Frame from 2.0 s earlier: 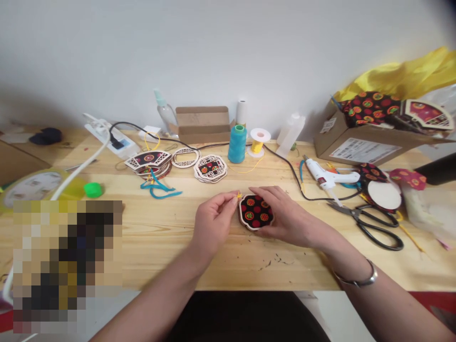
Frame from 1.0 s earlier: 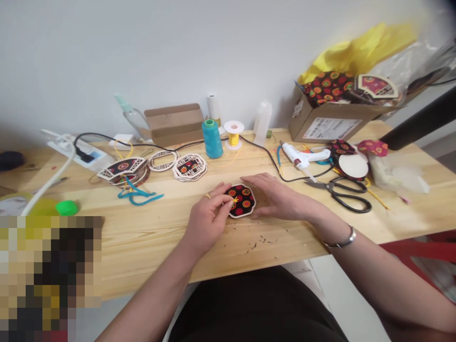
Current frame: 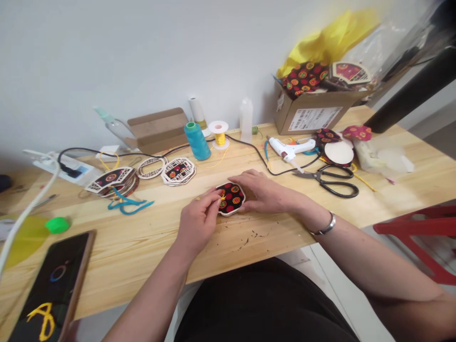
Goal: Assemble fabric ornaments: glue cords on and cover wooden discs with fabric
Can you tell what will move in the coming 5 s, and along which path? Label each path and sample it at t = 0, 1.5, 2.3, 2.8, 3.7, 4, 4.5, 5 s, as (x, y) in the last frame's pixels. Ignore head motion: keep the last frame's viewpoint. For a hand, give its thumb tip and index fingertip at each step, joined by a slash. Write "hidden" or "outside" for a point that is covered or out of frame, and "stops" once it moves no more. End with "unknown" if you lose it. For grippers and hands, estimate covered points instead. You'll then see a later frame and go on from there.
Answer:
white hot glue gun: (288, 151) (288, 151) (288, 151) (287, 153) (304, 192) (298, 208) (287, 218) (283, 216)
left hand: (220, 202)/(225, 198) (217, 201)/(223, 197) (211, 202)/(215, 198) (218, 194)/(222, 199) (217, 205)/(221, 202) stops
right hand: (236, 212)/(226, 182) (238, 205)/(225, 182) (256, 182)/(249, 177) (294, 154)/(282, 147) (301, 193)/(293, 184) (292, 205)/(287, 203) (281, 209)/(286, 212) (278, 211)/(284, 210)

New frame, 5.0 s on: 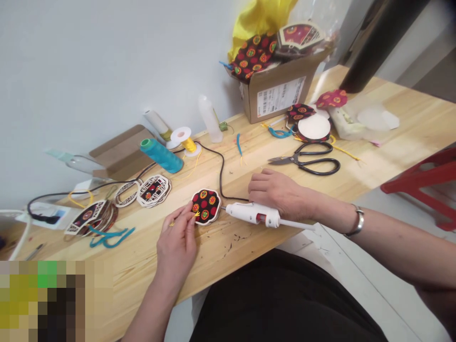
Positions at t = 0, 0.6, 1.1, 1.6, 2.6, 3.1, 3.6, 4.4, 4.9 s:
right hand: (254, 211)/(261, 208) (253, 208)/(260, 205) (252, 208)/(259, 205) (252, 209)/(259, 205) (252, 210)/(258, 208) (246, 222)/(257, 210) (246, 214)/(258, 208) stops

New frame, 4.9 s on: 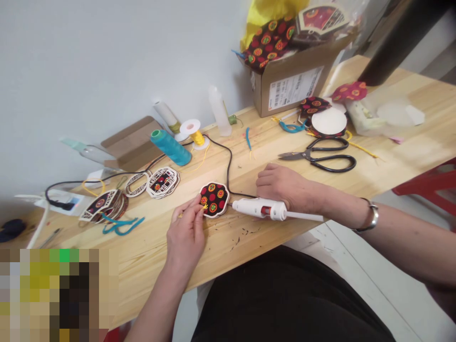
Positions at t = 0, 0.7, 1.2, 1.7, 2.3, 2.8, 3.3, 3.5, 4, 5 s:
white hot glue gun: (266, 207) (266, 203) (267, 207) (280, 160) (276, 162) stops
knotted yellow cord loop: (204, 207) (204, 207) (205, 207) (205, 207) (202, 208) (199, 208) (193, 203) (195, 202) (194, 203) (191, 228)
left hand: (202, 211)/(206, 208) (203, 211)/(207, 208) (203, 211)/(206, 208) (202, 211)/(206, 208) (201, 211)/(206, 209) (197, 210)/(202, 211) (196, 203)/(202, 205) (197, 201)/(203, 204) (195, 202)/(204, 201) (193, 220)/(198, 214)
right hand: (255, 206)/(270, 204) (255, 202)/(268, 200) (255, 209)/(269, 204) (278, 165)/(281, 157) (244, 192)/(221, 170) (235, 199)/(223, 172) (233, 211)/(229, 180) (230, 224)/(234, 189) (230, 216)/(218, 208) (226, 215)/(232, 214)

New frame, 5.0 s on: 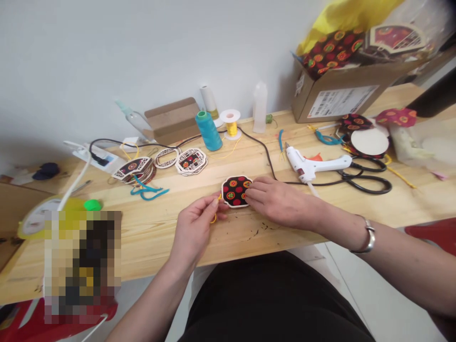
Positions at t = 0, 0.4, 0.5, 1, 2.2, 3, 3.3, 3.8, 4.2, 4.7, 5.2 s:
knotted yellow cord loop: (217, 207) (218, 204) (219, 205) (229, 204) hidden hidden hidden hidden hidden hidden hidden
left hand: (221, 200)/(224, 196) (224, 195)/(226, 192) (224, 198)/(225, 194) (228, 208)/(234, 205) (236, 212)/(243, 203) (235, 209)/(240, 203) stops
right hand: (251, 204)/(255, 206) (251, 203)/(255, 205) (251, 204)/(256, 205) (251, 203)/(254, 205) (251, 199)/(255, 202) (251, 200)/(256, 202) (251, 200)/(255, 203) (248, 204)/(250, 202) (247, 202)/(249, 203) (245, 200)/(248, 200) (243, 201)/(247, 200)

